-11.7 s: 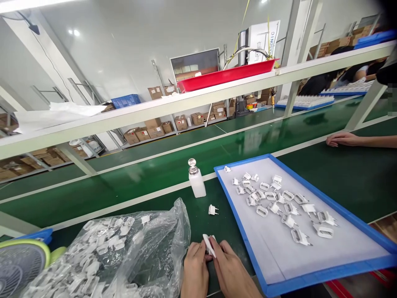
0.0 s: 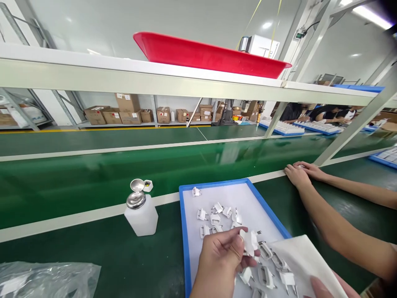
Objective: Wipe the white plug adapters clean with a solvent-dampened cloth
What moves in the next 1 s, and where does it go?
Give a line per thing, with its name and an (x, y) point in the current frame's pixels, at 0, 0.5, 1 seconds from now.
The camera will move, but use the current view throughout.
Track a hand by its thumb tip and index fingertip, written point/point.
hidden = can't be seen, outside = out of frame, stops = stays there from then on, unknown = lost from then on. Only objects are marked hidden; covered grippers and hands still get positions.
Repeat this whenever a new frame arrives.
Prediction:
white plug adapter: (249, 243) (262, 262) hidden
left hand: (246, 233)/(248, 230) (258, 255)/(263, 253) (266, 234)/(254, 224)

